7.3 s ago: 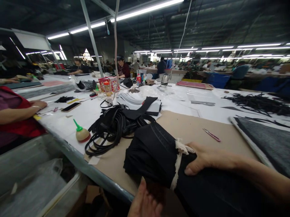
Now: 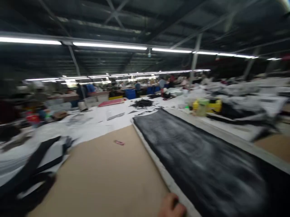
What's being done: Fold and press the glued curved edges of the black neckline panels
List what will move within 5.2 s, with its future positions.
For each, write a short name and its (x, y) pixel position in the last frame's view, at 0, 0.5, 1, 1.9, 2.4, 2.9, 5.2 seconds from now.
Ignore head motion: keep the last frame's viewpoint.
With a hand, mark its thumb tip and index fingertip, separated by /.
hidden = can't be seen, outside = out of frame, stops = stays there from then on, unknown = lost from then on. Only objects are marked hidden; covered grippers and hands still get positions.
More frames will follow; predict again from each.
black neckline panel with glued curved edge: hidden outside outside outside outside (289, 213) hidden

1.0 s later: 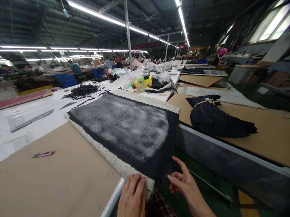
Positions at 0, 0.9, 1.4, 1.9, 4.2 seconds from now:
black neckline panel with glued curved edge: (166, 151) (164, 150) (160, 150) (169, 133) hidden
left hand: (141, 190)/(145, 179) (147, 188)/(151, 174) (149, 175)/(149, 164) unknown
right hand: (168, 174)/(171, 161) (165, 159)/(165, 162) (162, 128)/(163, 130) (182, 99)/(185, 101) unknown

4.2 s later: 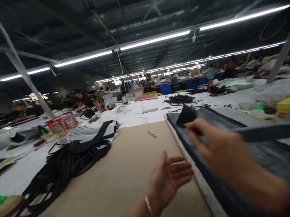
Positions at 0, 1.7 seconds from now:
left hand: (166, 153)/(184, 163) (99, 181)/(97, 174)

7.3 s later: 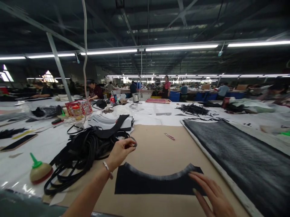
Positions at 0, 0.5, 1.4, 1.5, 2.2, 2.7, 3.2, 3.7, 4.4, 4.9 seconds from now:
narrow black fabric strip: (133, 143) (134, 151) (134, 143) (148, 139) (195, 170) (201, 172) (207, 174) (211, 169) (173, 189) (166, 178)
left hand: (136, 148)/(136, 145) (133, 153)/(134, 154) (127, 148)/(130, 145) (123, 146)/(126, 144) (123, 136)/(121, 137) (118, 129)/(115, 130) (122, 135)/(121, 134) (146, 142)/(145, 141) unknown
right hand: (197, 192)/(191, 176) (137, 153)/(140, 155) (140, 142)/(141, 145) (149, 134)/(150, 136) (201, 177)/(202, 179) unknown

